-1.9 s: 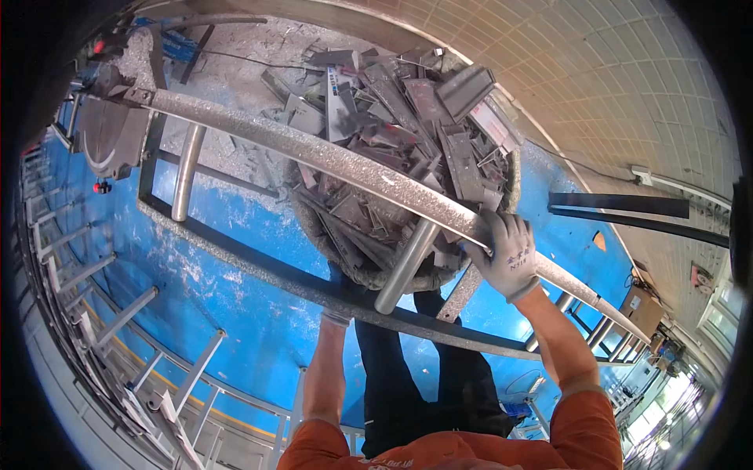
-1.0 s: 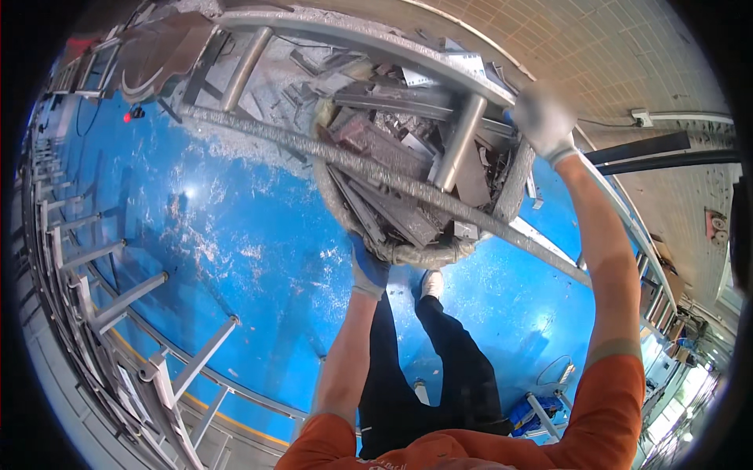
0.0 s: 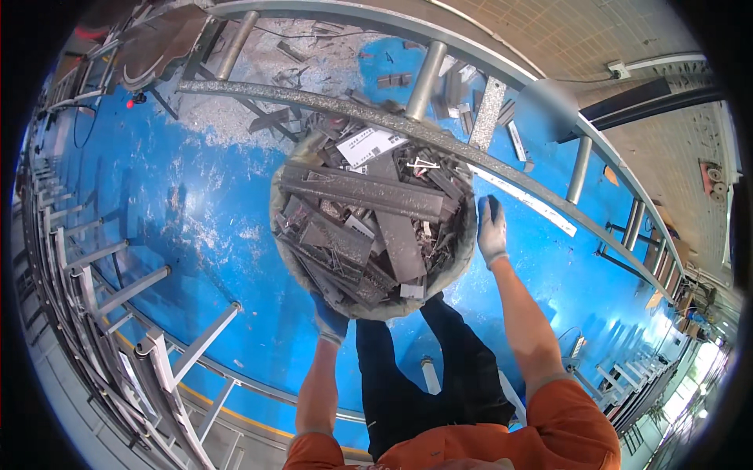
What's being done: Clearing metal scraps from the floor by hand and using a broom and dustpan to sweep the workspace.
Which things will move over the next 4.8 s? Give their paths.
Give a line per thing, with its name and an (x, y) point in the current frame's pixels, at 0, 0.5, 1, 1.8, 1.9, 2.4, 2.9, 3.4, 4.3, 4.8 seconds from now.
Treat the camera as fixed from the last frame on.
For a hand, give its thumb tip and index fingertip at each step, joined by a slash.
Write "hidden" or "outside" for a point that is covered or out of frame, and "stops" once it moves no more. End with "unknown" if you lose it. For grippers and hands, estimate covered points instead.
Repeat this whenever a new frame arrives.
green woven sack of metal scraps: (374, 221) (360, 237) (358, 246) (366, 244) (363, 246) (364, 256) (366, 251) (371, 259) (358, 280) (372, 268)
large blue plastic bin: (374, 223) (361, 240) (378, 233) hidden hidden hidden hidden hidden hidden (364, 242)
left hand: (315, 290)/(329, 275) (287, 300)/(300, 292) (283, 303)/(286, 303) (283, 293)/(295, 294) (278, 300)/(288, 300) (269, 312)/(279, 312) (314, 337)/(311, 337) (320, 348)/(320, 346) (273, 285)/(265, 290) (281, 204)/(284, 207)
right hand: (486, 205)/(490, 201) (395, 150)/(420, 132) (379, 223)/(387, 192) (465, 212)/(465, 209) (463, 218)/(460, 218) (484, 231)/(481, 233) (457, 287)/(455, 278) (467, 299)/(464, 295) (429, 234)/(445, 209) (334, 190)/(338, 172)

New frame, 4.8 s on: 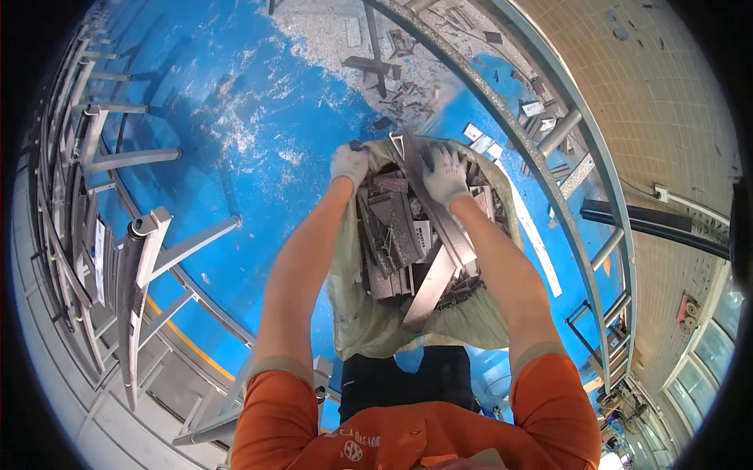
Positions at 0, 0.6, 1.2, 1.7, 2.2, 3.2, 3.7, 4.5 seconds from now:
green woven sack of metal scraps: (421, 247) (428, 248) (434, 258) (436, 258) (424, 248) (426, 245) (423, 248) (435, 260)
left hand: (367, 148)/(363, 152) (371, 194)/(373, 180) (363, 235)/(366, 217) (349, 199)/(334, 187) (330, 192)/(321, 189) (331, 256)/(321, 257) (339, 249)/(333, 242) (324, 292)/(323, 276)
right hand: (423, 164)/(431, 150) (469, 159)/(488, 149) (514, 223)/(512, 210) (507, 259)/(532, 239) (505, 274)/(508, 270) (518, 235)/(512, 229) (525, 216)/(523, 223) (554, 240)/(549, 253)

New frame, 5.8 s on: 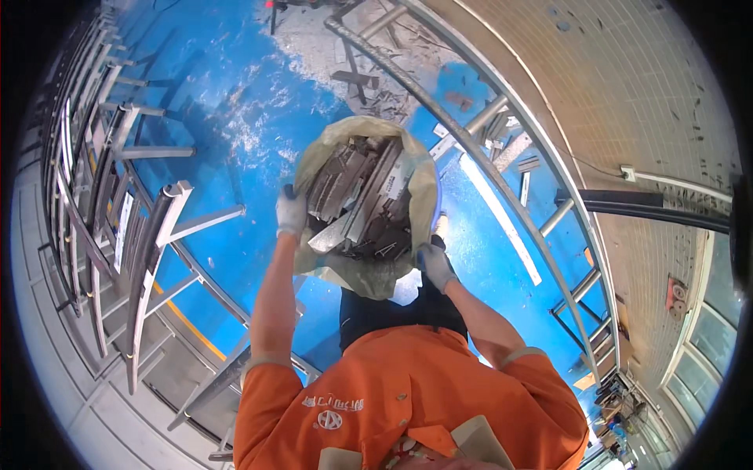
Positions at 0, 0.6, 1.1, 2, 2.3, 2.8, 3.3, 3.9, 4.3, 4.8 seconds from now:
green woven sack of metal scraps: (365, 206) (360, 211) (363, 209) (390, 221) (383, 214) (387, 209) (378, 201) (380, 203) (379, 201) (400, 202)
large blue plastic bin: (376, 202) (376, 202) (376, 202) (376, 202) (376, 202) (376, 202) (376, 202) (376, 202) (376, 202) (392, 196)
left hand: (302, 191)/(297, 186) (349, 281)/(346, 292) (355, 264)/(353, 260) (352, 288)/(352, 283) (392, 231)/(392, 230) (399, 208)/(399, 209) (413, 239)/(402, 232) (357, 216)/(352, 210) (401, 226)/(398, 226) (368, 212)/(365, 205)
right hand: (421, 251)/(416, 254) (406, 154)/(433, 136) (409, 152)/(417, 160) (454, 152)/(458, 158) (420, 198)/(426, 194) (442, 217)/(449, 199) (391, 222)/(388, 234) (392, 215)/(387, 229) (377, 213)/(385, 226) (403, 222)/(403, 229)

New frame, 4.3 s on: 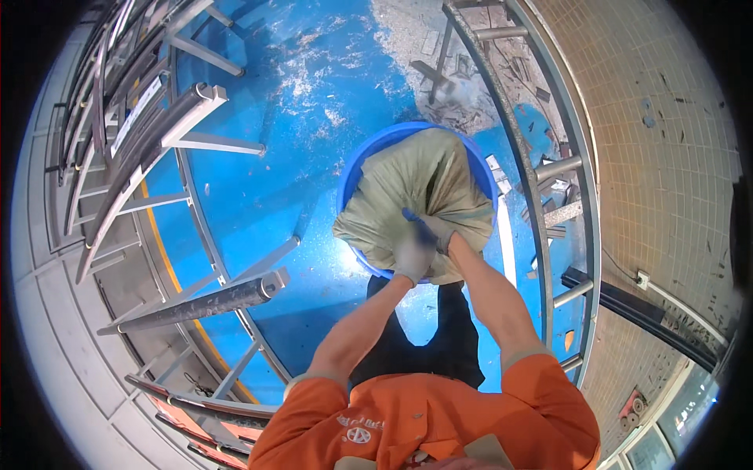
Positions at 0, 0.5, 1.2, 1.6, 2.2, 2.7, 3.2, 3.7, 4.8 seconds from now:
green woven sack of metal scraps: (414, 202) (434, 212) (459, 293) (472, 312) (468, 334) (468, 345) (482, 375) (498, 412) (483, 376)
large blue plastic bin: (416, 197) (430, 204) (446, 256) (464, 280) (481, 316) (478, 330) (472, 324) (455, 324) (417, 254)
left hand: (426, 237)/(422, 236) (400, 209)/(399, 200) (444, 262)/(427, 253) (478, 298)/(464, 287) (482, 341)/(476, 333) (465, 339)/(458, 333) (458, 331)/(450, 325) (438, 332)/(430, 328) (362, 286)/(349, 273)
right hand: (408, 214)/(409, 231) (429, 234)/(425, 241) (475, 321)/(472, 318) (481, 333)/(476, 333) (466, 342)/(465, 337) (475, 381)/(473, 376) (488, 414)/(485, 408) (515, 429)/(510, 424) (502, 401)/(494, 396)

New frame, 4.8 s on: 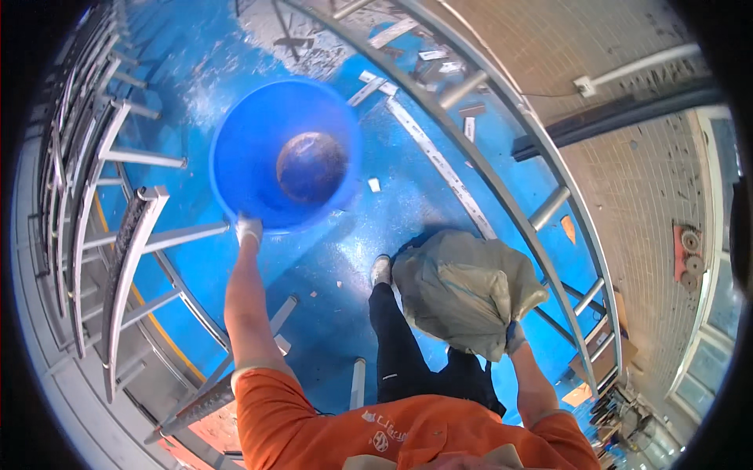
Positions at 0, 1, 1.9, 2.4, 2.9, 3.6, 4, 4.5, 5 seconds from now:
green woven sack of metal scraps: (465, 291) (458, 289) (484, 295) (498, 298) (464, 276) (481, 275) (466, 271) (450, 258) (449, 238)
large blue plastic bin: (286, 155) (271, 146) (271, 146) (271, 146) (271, 146) (271, 146) (271, 146) (267, 144) (237, 98)
left hand: (258, 216)/(246, 210) (453, 310)/(456, 303) (447, 305)/(447, 302) (477, 292)/(480, 285) (439, 263)/(435, 257) (415, 277)/(413, 264) (313, 267)/(312, 263) (284, 209)/(294, 207) (246, 133)/(254, 129)
right hand: (507, 313)/(494, 312) (505, 335)/(496, 337) (563, 365)/(558, 379) (591, 360)/(585, 375) (565, 348)/(557, 357) (563, 333)/(565, 337) (557, 306)/(561, 304) (503, 262)/(509, 263) (430, 167)/(428, 171)

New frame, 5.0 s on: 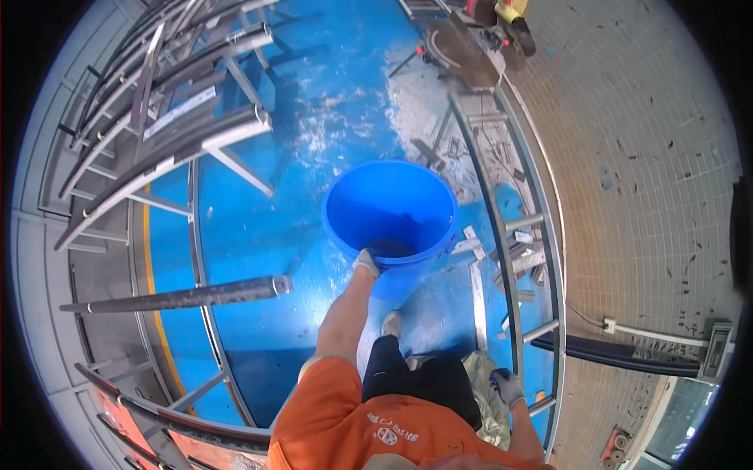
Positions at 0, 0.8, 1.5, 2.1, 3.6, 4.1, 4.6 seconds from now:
large blue plastic bin: (391, 221) (345, 66) (339, 9) outside hidden hidden hidden
left hand: (375, 248)/(380, 244) (322, 132)/(325, 130) (306, 32)/(309, 32) outside (419, 90)/(418, 94) (419, 242)/(419, 247) (480, 265)/(474, 259)
right hand: (497, 375)/(494, 375) (481, 190)/(478, 192) (402, 91)/(400, 93) (364, 46)/(362, 48) (313, 115)/(310, 117) (291, 200)/(294, 197) (373, 427)/(374, 421)

